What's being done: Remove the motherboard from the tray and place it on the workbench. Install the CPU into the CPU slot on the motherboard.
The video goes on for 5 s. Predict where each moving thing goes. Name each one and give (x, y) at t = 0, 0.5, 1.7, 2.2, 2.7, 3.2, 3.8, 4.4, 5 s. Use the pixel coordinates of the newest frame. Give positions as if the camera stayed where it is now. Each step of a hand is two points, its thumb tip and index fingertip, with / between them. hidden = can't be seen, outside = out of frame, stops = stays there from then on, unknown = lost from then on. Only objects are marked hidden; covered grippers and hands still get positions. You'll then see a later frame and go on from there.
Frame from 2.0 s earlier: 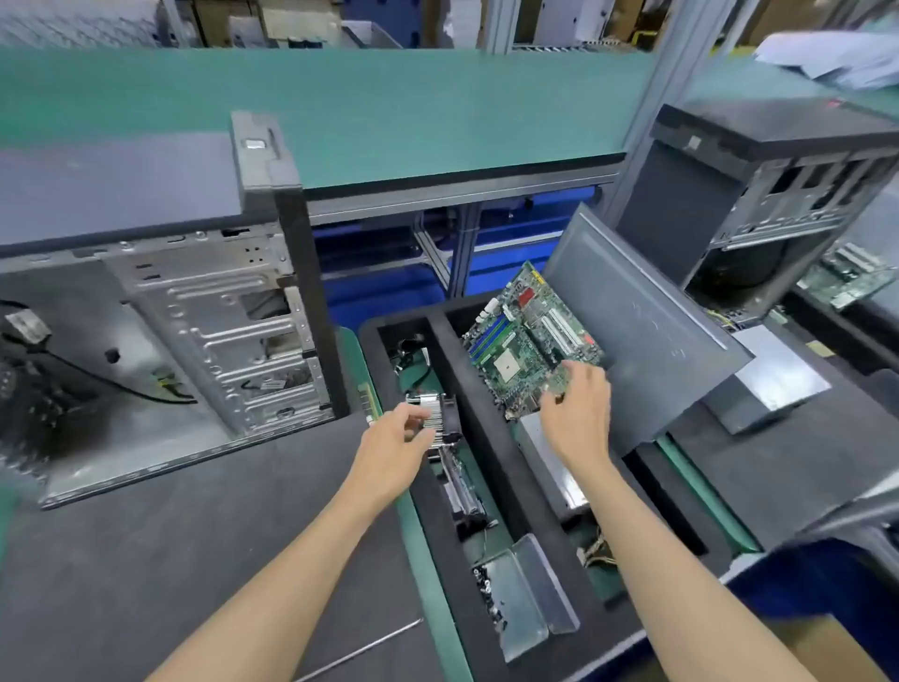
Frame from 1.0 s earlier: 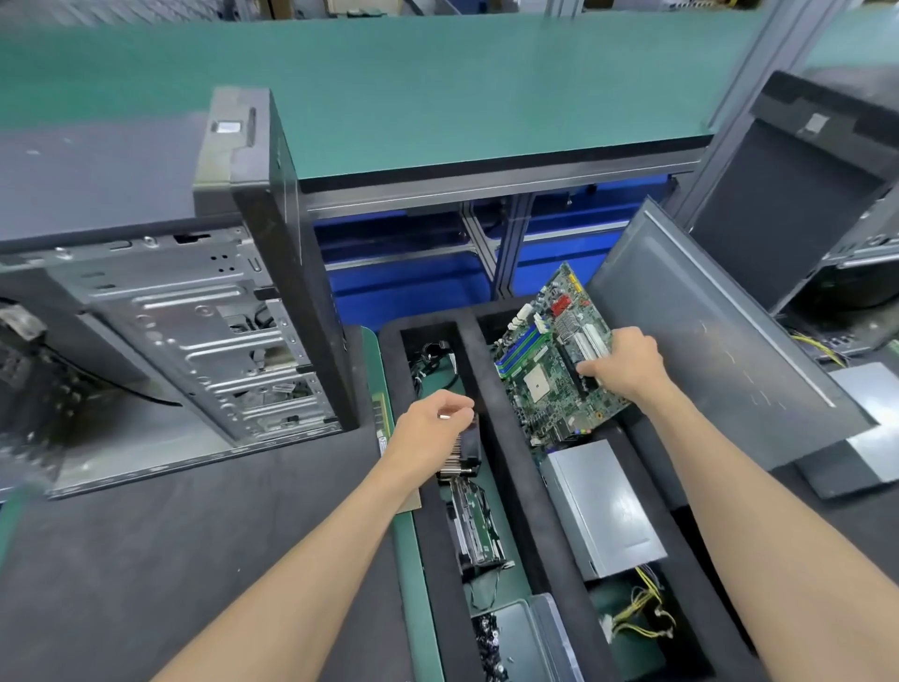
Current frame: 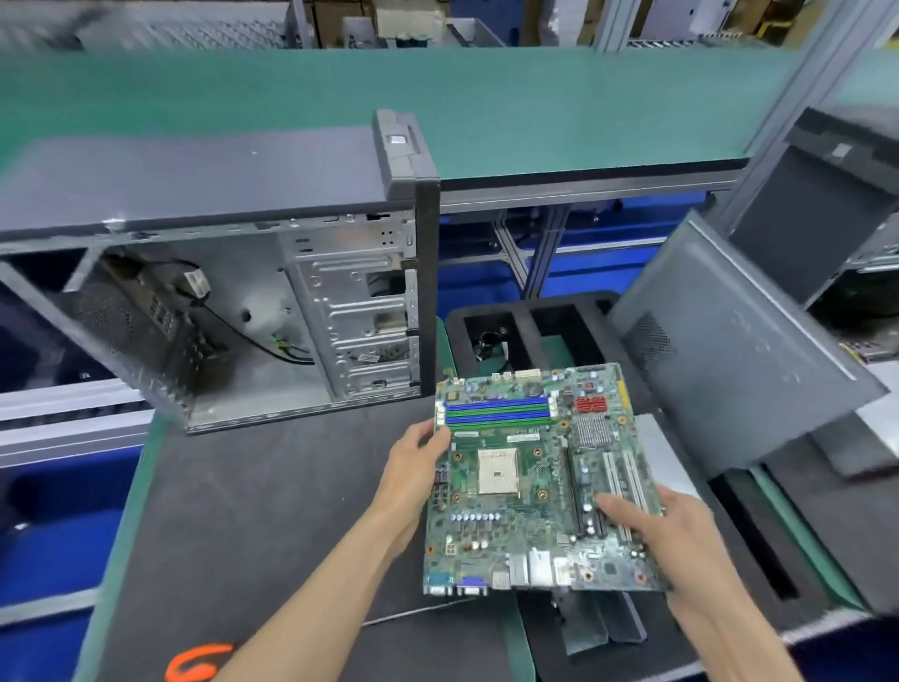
green motherboard: (541, 481) (368, 528) (342, 508) stops
square CPU chip: (476, 453) (476, 453) (476, 453) (471, 450) (440, 439) (309, 480) (273, 483) (288, 491) (283, 498)
left hand: (446, 424)/(436, 419) (274, 492)/(269, 479) (267, 496)/(242, 469) (298, 489)/(312, 461) (288, 506)/(303, 476) (304, 494)/(308, 455) (280, 494)/(278, 467) (297, 506)/(289, 472) (299, 512)/(281, 464)
right hand: (588, 503)/(608, 480) (417, 519)/(457, 485) (418, 485)/(433, 479) (484, 460)/(461, 425) (433, 456)/(430, 417) (298, 501)/(317, 450) (315, 536)/(326, 480) (311, 527)/(326, 478) (307, 463)/(330, 456)

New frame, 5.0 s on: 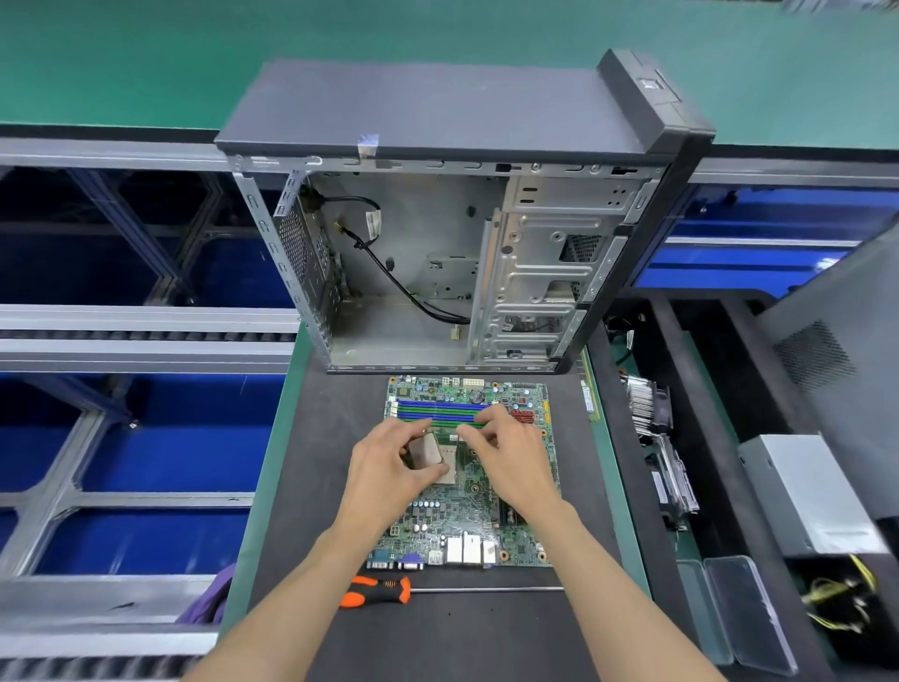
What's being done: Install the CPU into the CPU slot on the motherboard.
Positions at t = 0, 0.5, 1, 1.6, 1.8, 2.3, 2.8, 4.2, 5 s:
square CPU chip: (424, 450) (435, 454) (440, 454) (443, 432) (442, 432) (444, 451) (427, 460) (439, 465) (438, 465)
left hand: (448, 468)/(432, 417) (453, 477)/(438, 403) (449, 478)/(444, 398) (455, 469)/(439, 420) (455, 467)/(437, 418) (453, 474)/(451, 420) (438, 477)/(431, 440) (449, 489)/(443, 444) (450, 485)/(445, 443)
right hand: (458, 421)/(474, 418) (471, 465)/(451, 420) (446, 448)/(448, 438) (454, 431)/(459, 423) (454, 429)/(457, 420) (454, 431)/(451, 431) (469, 460)/(470, 439) (454, 433)/(466, 427) (455, 434)/(466, 425)

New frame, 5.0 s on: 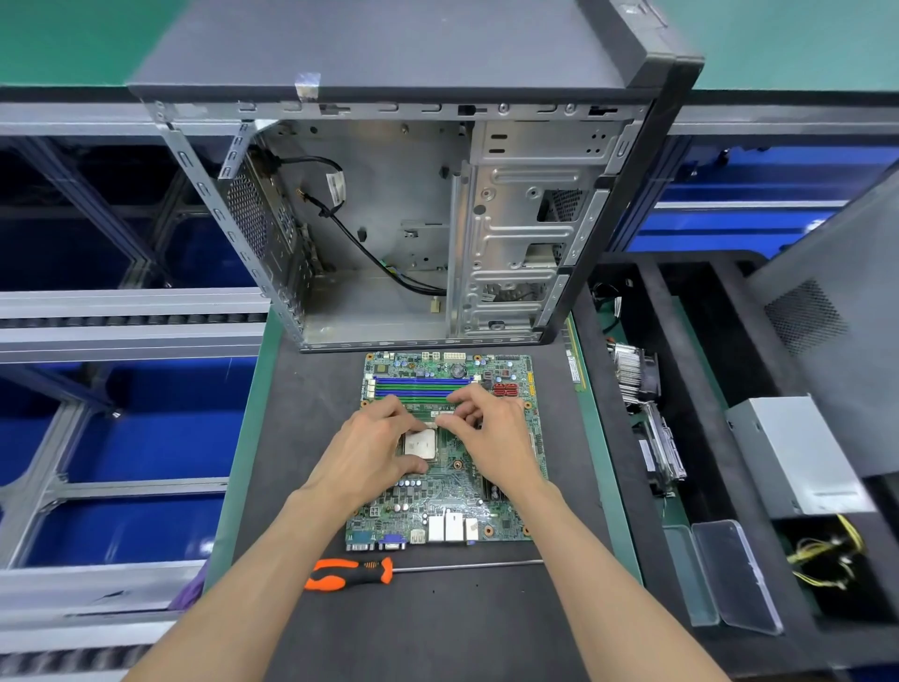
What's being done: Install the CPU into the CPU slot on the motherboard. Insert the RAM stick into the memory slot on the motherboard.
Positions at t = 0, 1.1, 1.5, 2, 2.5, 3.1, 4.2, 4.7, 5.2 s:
green RAM stick: (575, 357) (575, 357) (575, 357) (575, 357) (575, 357) (572, 349) (466, 361) (427, 361) (417, 359)
left hand: (431, 463)/(426, 420) (422, 450)/(427, 437) (421, 449)/(426, 436) (420, 446)/(426, 436) (422, 444)/(424, 440) (427, 437)/(425, 446) (403, 369)/(412, 353) (387, 361)/(392, 351) (361, 369)/(375, 367)
right hand: (434, 410)/(446, 401) (432, 425)/(432, 422) (432, 456)/(432, 458) (432, 459)/(447, 441) (458, 423)/(472, 408) (579, 368)/(579, 375) (435, 370)/(437, 375) (470, 364)/(466, 351) (466, 357)/(457, 350)

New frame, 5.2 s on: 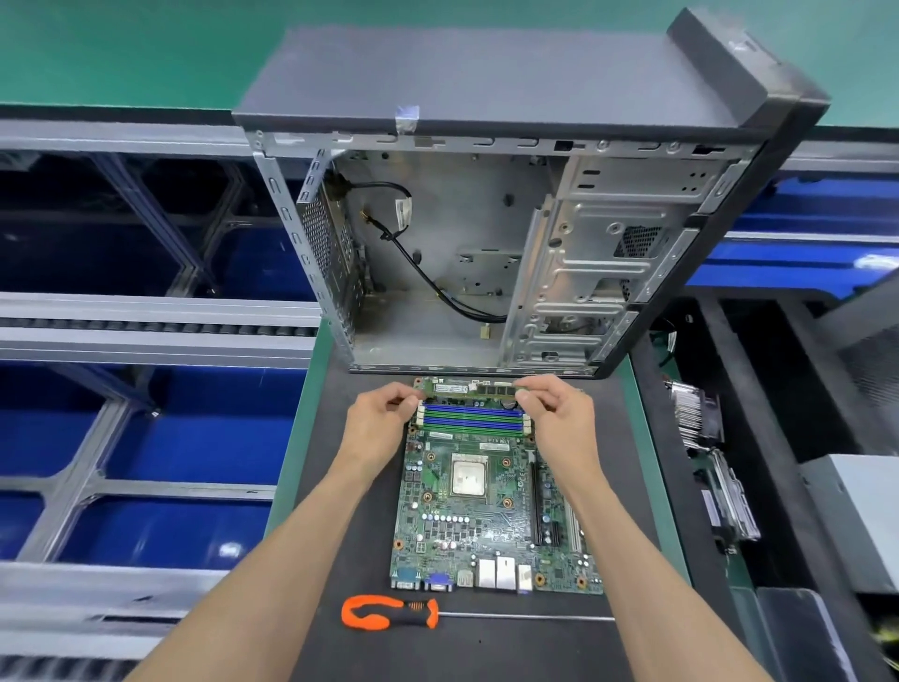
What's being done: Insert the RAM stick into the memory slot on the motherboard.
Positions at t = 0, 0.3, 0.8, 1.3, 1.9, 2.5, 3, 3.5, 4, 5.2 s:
green RAM stick: (472, 389) (471, 394) (473, 399) (476, 404) (476, 405) (475, 407) stops
left hand: (411, 395)/(426, 394) (411, 395)/(425, 397) (428, 393)/(439, 395) (428, 393)/(437, 399) (431, 394)/(435, 397) (446, 395)/(426, 394) (445, 400)/(429, 399) (443, 394)/(427, 392) (434, 423)/(417, 407) (433, 391)/(423, 406)
right hand: (522, 390)/(514, 382) (521, 393)/(512, 388) (520, 401)/(510, 394) (527, 402)/(521, 401) (520, 404)/(520, 407) (517, 406)/(523, 408) (515, 405)/(533, 416) (511, 401)/(523, 411) (530, 428)/(530, 424) (524, 407)/(533, 420)

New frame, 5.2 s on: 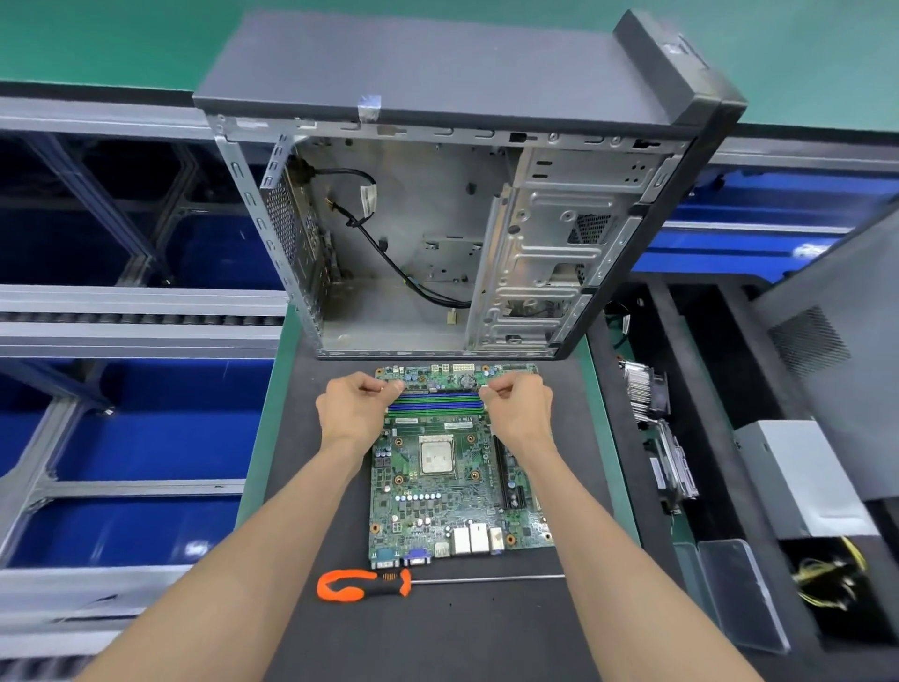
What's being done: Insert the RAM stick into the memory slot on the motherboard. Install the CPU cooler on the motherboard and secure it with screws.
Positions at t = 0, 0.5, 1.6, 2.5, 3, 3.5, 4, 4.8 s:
CPU cooler with black fan: (646, 389) (646, 389) (646, 389) (676, 369) (642, 391) (496, 409) (467, 404) (501, 405)
left hand: (401, 375)/(392, 390) (388, 385)/(390, 386) (605, 427)/(603, 404) (603, 429)/(599, 396) (651, 385)/(634, 374) (469, 371)/(510, 394) (425, 349)/(482, 419) (395, 388)/(401, 390)
right hand: (489, 387)/(498, 400) (493, 403)/(488, 390) (655, 415)/(674, 411) (666, 413)/(668, 344) (630, 441)/(640, 343) (497, 476)/(505, 345) (463, 456)/(473, 362) (490, 460)/(509, 368)

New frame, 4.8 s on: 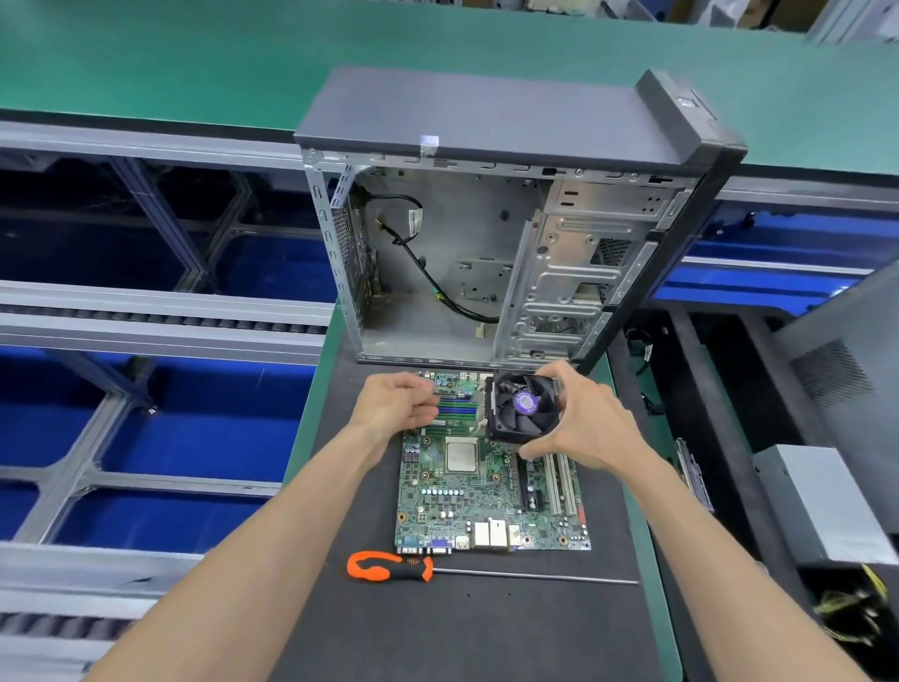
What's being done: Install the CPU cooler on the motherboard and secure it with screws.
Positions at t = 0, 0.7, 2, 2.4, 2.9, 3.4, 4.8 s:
CPU cooler with black fan: (524, 406) (468, 439) (464, 441) (465, 443) (473, 442) (493, 419) (480, 445)
left hand: (427, 388)/(432, 391) (410, 444)/(421, 426) (409, 445)/(419, 434) (406, 439)/(420, 430) (473, 492)/(470, 412) (482, 468)/(510, 376) (428, 411)/(428, 414)
right hand: (512, 455)/(532, 374) (461, 485)/(478, 401) (457, 487)/(480, 404) (476, 491)/(479, 408) (537, 460)/(500, 415) (490, 392)/(494, 418) (465, 498)/(473, 405)

